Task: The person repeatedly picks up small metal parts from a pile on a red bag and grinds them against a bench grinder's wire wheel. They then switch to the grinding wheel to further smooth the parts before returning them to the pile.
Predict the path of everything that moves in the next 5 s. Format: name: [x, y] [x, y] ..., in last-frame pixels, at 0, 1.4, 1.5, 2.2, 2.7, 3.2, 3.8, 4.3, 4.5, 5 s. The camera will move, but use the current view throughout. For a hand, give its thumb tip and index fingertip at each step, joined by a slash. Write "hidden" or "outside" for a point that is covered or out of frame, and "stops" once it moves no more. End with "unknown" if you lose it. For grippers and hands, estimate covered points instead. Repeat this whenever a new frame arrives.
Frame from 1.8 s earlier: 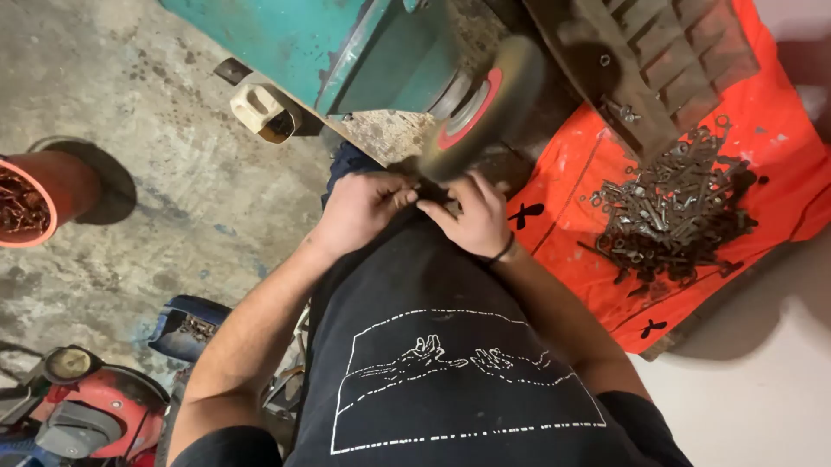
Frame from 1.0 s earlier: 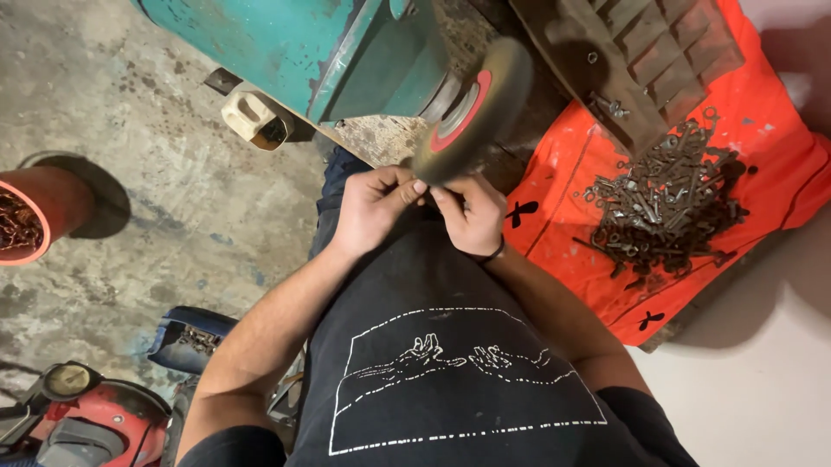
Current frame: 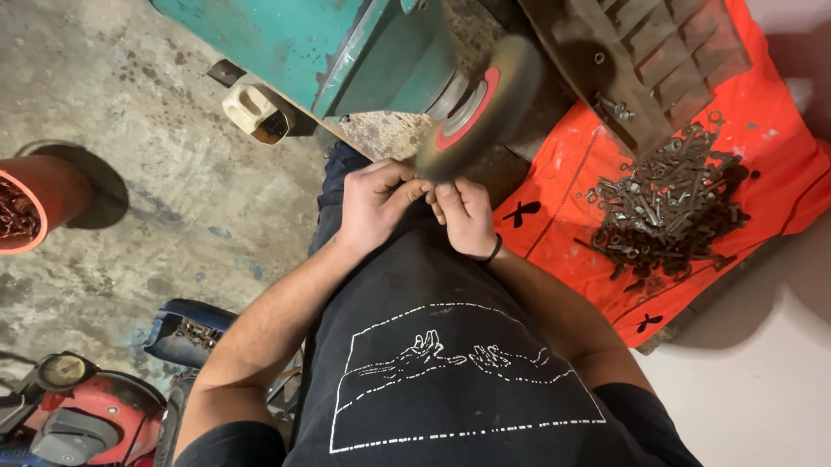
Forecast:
short steel bolt: [432, 185] hidden hidden hidden hidden [409, 186] [399, 181] [403, 233] [405, 233] [464, 228]
left hand: [424, 183]/[417, 184] [430, 190]/[426, 184] [426, 192]/[424, 184] [416, 183]/[411, 175] [417, 178]/[412, 174] [402, 193]/[400, 183] [400, 184]/[398, 175] [412, 236]/[416, 223] [410, 243]/[411, 229] [457, 230]/[462, 219]
right hand: [443, 184]/[431, 198] [445, 183]/[442, 205] [441, 184]/[432, 197] [409, 190]/[403, 201] [408, 187]/[405, 197] [397, 197]/[399, 213] [389, 193]/[390, 203] [401, 227]/[398, 215] [412, 249]/[419, 239] [482, 242]/[483, 233]

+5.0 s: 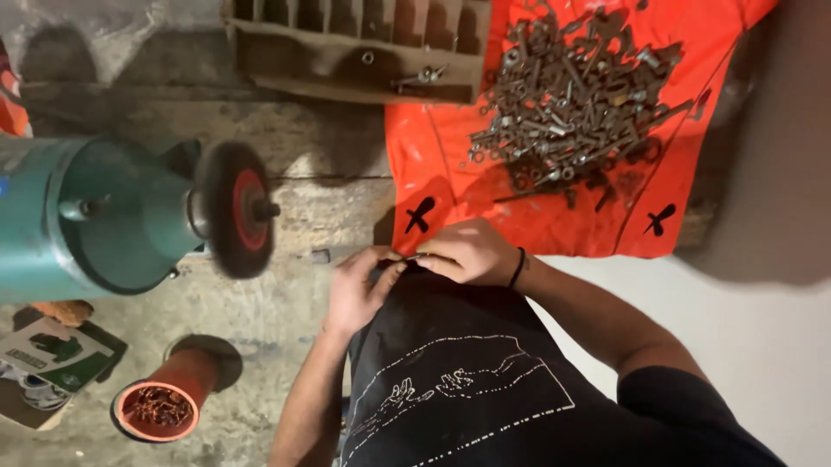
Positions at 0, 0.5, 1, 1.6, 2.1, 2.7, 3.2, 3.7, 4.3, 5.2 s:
short steel bolt: [408, 258] [431, 51] [434, 24] hidden hidden hidden hidden hidden hidden hidden
long thin metal rod bolt: [522, 196] [522, 196] [526, 144] [435, 183] [341, 227] [337, 224] [346, 218] stops
left hand: [399, 266]/[394, 256] [429, 57]/[430, 43] [482, 152]/[488, 135] [428, 194]/[432, 195] [354, 229]/[362, 224] [349, 219]/[358, 224] [359, 218]/[368, 222] [355, 218]/[363, 223] [360, 218]/[365, 222] [354, 218]/[357, 222]
right hand: [422, 264]/[422, 254] [562, 142]/[561, 135] [525, 151]/[532, 149] [445, 187]/[437, 172] [359, 225]/[362, 217] [354, 217]/[355, 210] [366, 209]/[366, 204] [364, 218]/[365, 211] [379, 211]/[386, 220] [376, 212]/[389, 227]

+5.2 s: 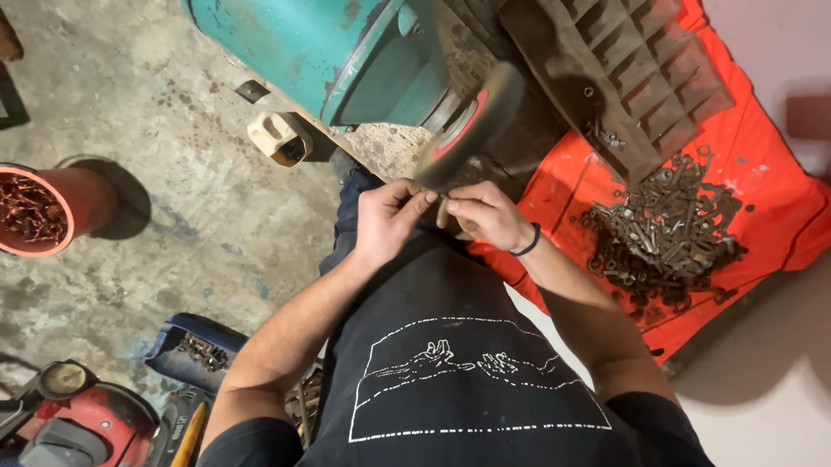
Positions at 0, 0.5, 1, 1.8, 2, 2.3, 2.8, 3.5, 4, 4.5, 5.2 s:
long thin metal rod bolt: [441, 195] [442, 195] [448, 201] [439, 192] [438, 187] [442, 193] [442, 199] [422, 182] [414, 188] [435, 188] [398, 184]
left hand: [431, 195]/[426, 198] [433, 196]/[426, 203] [438, 201]/[433, 205] [428, 195]/[433, 196] [429, 189]/[432, 196] [433, 196]/[435, 200] [433, 198]/[436, 204] [418, 194]/[423, 186] [408, 196]/[407, 187] [397, 196]/[395, 186] [361, 190]/[359, 185]
right hand: [452, 204]/[446, 223] [455, 201]/[447, 225] [462, 203]/[452, 233] [444, 203]/[442, 201] [444, 193]/[440, 189] [448, 200]/[443, 202] [449, 206]/[443, 215] [418, 208]/[414, 202] [407, 211]/[405, 203] [475, 193]/[475, 187] [445, 180]/[443, 174]

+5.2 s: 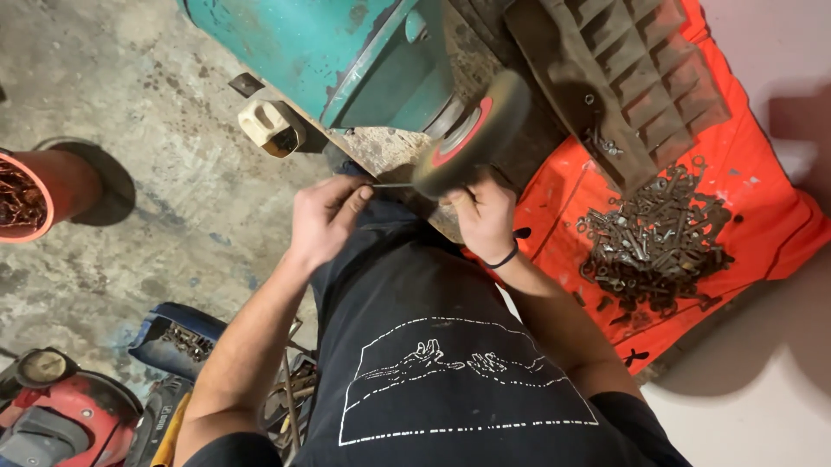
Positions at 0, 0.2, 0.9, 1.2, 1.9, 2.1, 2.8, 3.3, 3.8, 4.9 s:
long thin metal rod bolt: [405, 185] [410, 185] [409, 189] [430, 189] [412, 185] [447, 186] [436, 188] [408, 189] [436, 181] [422, 180]
left hand: [368, 191]/[366, 185] [377, 189]/[372, 188] [373, 191]/[368, 199] [388, 187]/[383, 202] [371, 178]/[371, 205] [395, 179]/[397, 206] [392, 183]/[392, 197] [365, 178]/[369, 209] [389, 173]/[392, 208] [383, 174]/[391, 192]
right hand: [452, 183]/[450, 177] [460, 184]/[458, 176] [454, 188]/[453, 189] [472, 187]/[472, 190] [457, 184]/[458, 182] [482, 186]/[484, 186] [482, 181]/[474, 195] [460, 181]/[456, 212] [486, 177]/[478, 208] [469, 187]/[461, 185]

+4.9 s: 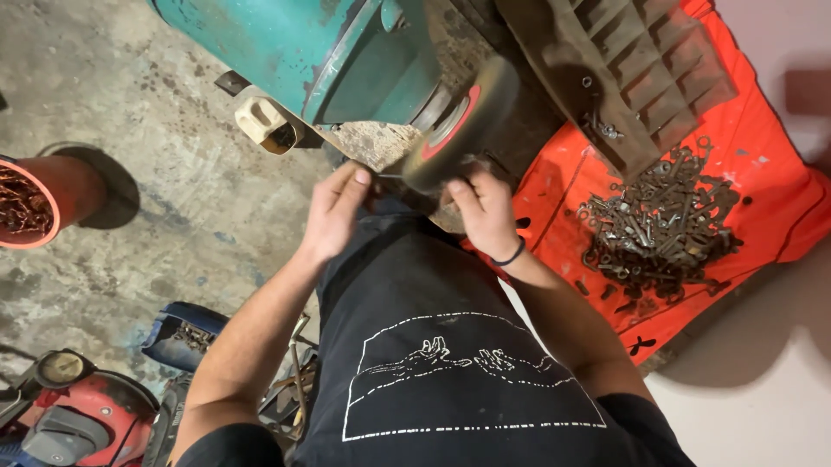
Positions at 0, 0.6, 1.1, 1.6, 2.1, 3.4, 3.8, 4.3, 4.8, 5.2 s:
long thin metal rod bolt: [405, 176] [406, 238] [397, 198] [407, 183] [415, 187] [415, 185] [418, 188] [420, 187] [415, 187] [404, 216]
left hand: [363, 173]/[374, 190] [370, 234]/[372, 234] [378, 209]/[377, 190] [382, 186]/[379, 176] [395, 190]/[392, 184] [387, 190]/[393, 172] [381, 189]/[388, 171] [383, 191]/[391, 172] [385, 187]/[387, 175] [397, 201]/[387, 196]
right hand: [454, 180]/[447, 178] [415, 240]/[421, 226] [415, 206]/[418, 195] [425, 192]/[423, 183] [435, 196]/[440, 192] [434, 197]/[428, 206] [430, 203]/[421, 212] [439, 200]/[430, 219] [438, 195]/[429, 222] [426, 221]/[420, 249]

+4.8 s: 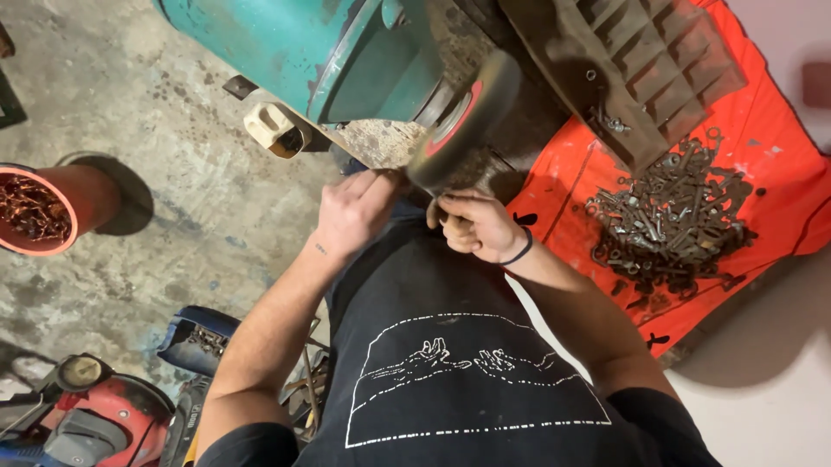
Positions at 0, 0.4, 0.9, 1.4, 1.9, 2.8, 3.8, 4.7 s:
long thin metal rod bolt: [423, 189] [412, 218] [424, 190] [428, 192] [425, 184] [416, 207] [548, 80] [530, 13]
left hand: [393, 190]/[395, 179] [406, 204]/[396, 199] [427, 198]/[446, 193] [433, 197]/[437, 209] [430, 193]/[433, 206] [404, 192]/[401, 204] [426, 221]/[427, 202] [464, 231]/[443, 229]
right hand: [446, 197]/[438, 223] [435, 222]/[429, 251] [444, 204]/[440, 223] [440, 209]/[435, 222] [432, 207]/[428, 214] [425, 217]/[424, 214] [557, 104]/[561, 104] [629, 232]/[632, 229]

